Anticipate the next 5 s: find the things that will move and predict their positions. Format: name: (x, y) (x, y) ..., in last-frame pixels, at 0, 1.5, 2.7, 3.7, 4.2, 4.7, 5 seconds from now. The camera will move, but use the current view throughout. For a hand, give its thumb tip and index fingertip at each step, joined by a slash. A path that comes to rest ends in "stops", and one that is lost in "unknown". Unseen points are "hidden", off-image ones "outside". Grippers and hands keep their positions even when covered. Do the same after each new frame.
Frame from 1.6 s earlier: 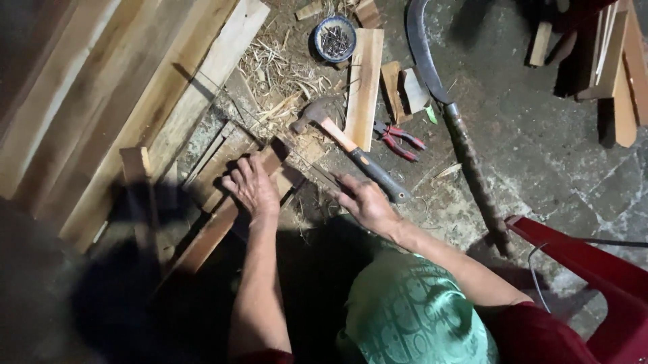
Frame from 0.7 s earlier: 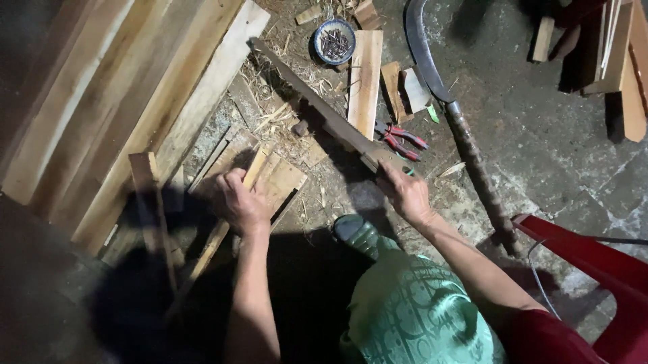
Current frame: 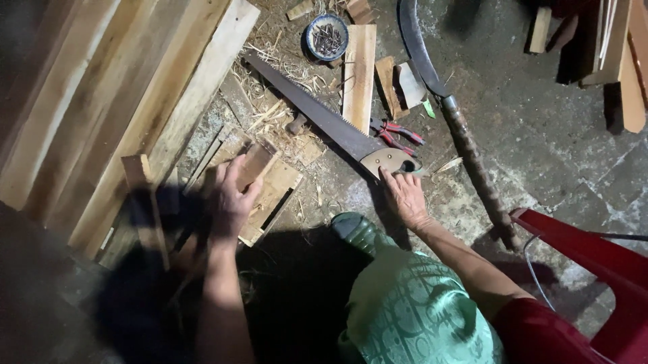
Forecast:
hand saw with wooden handle: (332, 122) (291, 143) (293, 153) (307, 165) (307, 162) (307, 168) (309, 162)
narrow reddish-brown wooden slat: (221, 217) (206, 222) (202, 225) (219, 221) (218, 221) (209, 226) (213, 224)
left hand: (260, 178)/(244, 158) (250, 158)/(242, 152) (255, 159)/(243, 157) (259, 168)/(246, 156) (269, 171)/(246, 155) (256, 164)/(245, 151) (259, 169)/(247, 155)
right hand: (387, 191)/(384, 170) (364, 213)/(361, 189) (360, 212)/(356, 190) (380, 225)/(374, 204) (371, 218)/(366, 198) (371, 220)/(366, 206) (379, 220)/(376, 206)

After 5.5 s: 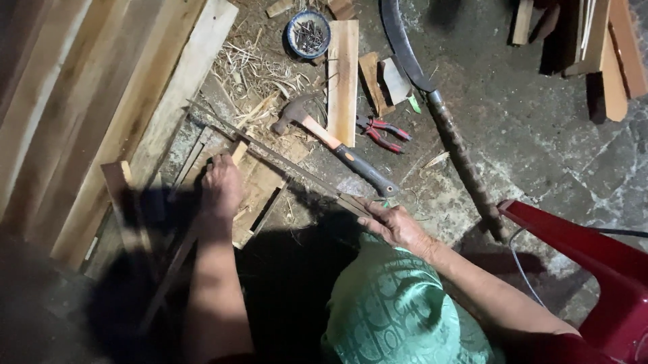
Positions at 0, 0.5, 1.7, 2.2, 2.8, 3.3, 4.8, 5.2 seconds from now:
hand saw with wooden handle: (289, 164) (284, 162) (301, 174) (297, 172) (259, 145) (237, 133) (231, 132) (239, 134)
narrow reddish-brown wooden slat: (192, 235) (194, 232) (208, 224) stops
right hand: (363, 221)/(358, 200) (352, 214)/(348, 192) (374, 230)/(370, 222) (367, 227)/(361, 213) (327, 195)/(325, 184) (311, 183)/(308, 172) (306, 182)/(303, 169) (309, 181)/(304, 168)

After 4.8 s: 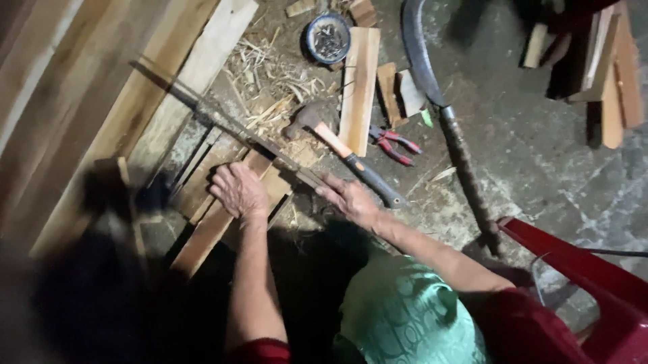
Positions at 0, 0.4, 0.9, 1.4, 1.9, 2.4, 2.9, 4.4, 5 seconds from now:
hand saw with wooden handle: (246, 133) (253, 136) (252, 135) (263, 142) (294, 168) (280, 159) (280, 159) (306, 174) (282, 158)
left hand: (245, 166)/(241, 174) (247, 165)/(244, 175) (244, 164)/(242, 174) (249, 167)/(246, 176) (229, 156)/(229, 168) stops
right hand: (320, 191)/(317, 177) (323, 190)/(318, 175) (326, 196)/(323, 183) (329, 206)/(325, 189) (367, 229)/(362, 210) (350, 216)/(344, 200) (351, 216)/(343, 199) (349, 212)/(344, 198) (344, 209)/(340, 192)

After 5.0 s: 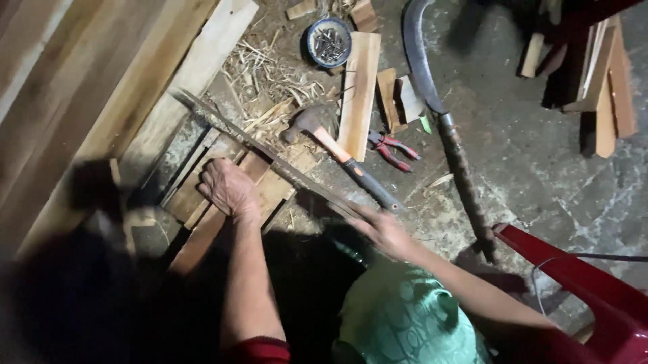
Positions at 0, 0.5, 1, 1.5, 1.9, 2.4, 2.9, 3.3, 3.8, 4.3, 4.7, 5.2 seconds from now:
hand saw with wooden handle: (280, 163) (309, 183) (315, 186) (323, 200) (325, 190) (295, 161) (286, 171) (292, 171) (290, 170) (286, 168) (288, 167) (293, 176)
narrow reddish-brown wooden slat: (208, 229) (210, 228) (203, 234) (213, 245) (215, 250) (213, 252) (212, 252) (213, 254) (212, 253) (208, 245) stops
left hand: (229, 161)/(228, 170) (226, 159)/(225, 169) (264, 181)/(238, 169) (259, 180)/(239, 168) (262, 179)/(248, 173) (266, 178)/(253, 172) (264, 178)/(253, 173) (265, 178)/(253, 175) (263, 177)/(255, 172) (272, 180)/(254, 174) (260, 172)/(239, 176) (266, 186)/(247, 166)
right hand: (345, 216)/(340, 198) (401, 255)/(397, 232) (391, 255)/(384, 229) (403, 259)/(395, 232) (409, 261)/(402, 233) (370, 226)/(363, 206) (371, 236)/(363, 217) (374, 232)/(368, 214) (373, 229)/(364, 210) (367, 230)/(364, 213) (356, 229)/(353, 211) (357, 236)/(354, 216)

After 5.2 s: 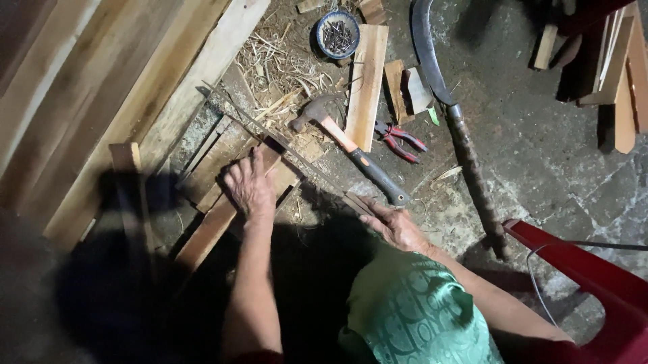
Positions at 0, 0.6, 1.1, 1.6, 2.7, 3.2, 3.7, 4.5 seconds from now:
hand saw with wooden handle: (299, 158) (320, 170) (327, 171) (315, 162) (286, 141) (296, 149) (284, 141) (281, 140)
narrow reddish-brown wooden slat: (215, 222) (215, 229) (227, 224) (231, 219) stops
left hand: (274, 171)/(257, 150) (263, 176)/(259, 161) (272, 169)/(266, 157) (259, 159)/(257, 169) stops
right hand: (359, 218)/(357, 199) (386, 229)/(380, 214) (393, 229)/(384, 210) (384, 221)/(376, 202) (354, 195)/(346, 181) (363, 203)/(358, 186) (355, 199)/(349, 182) (349, 198)/(343, 182)

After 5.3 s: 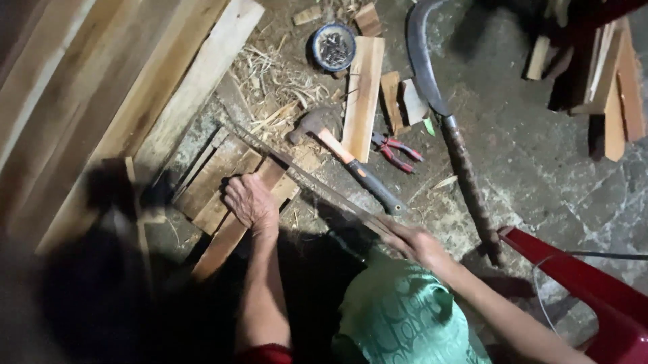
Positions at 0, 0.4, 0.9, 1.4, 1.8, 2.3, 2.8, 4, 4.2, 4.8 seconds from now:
hand saw with wooden handle: (312, 180) (316, 181) (307, 177) (283, 158) (299, 170) (282, 157) (272, 151) (256, 150) (255, 148) (309, 178)
right hand: (381, 235)/(375, 221) (393, 243)/(384, 223) (377, 229)/(368, 214) (346, 209)/(341, 204) (371, 229)/(362, 212) (349, 213)/(343, 200) (344, 205)/(340, 194) (334, 205)/(332, 190) (337, 204)/(333, 190) (379, 230)/(371, 214)

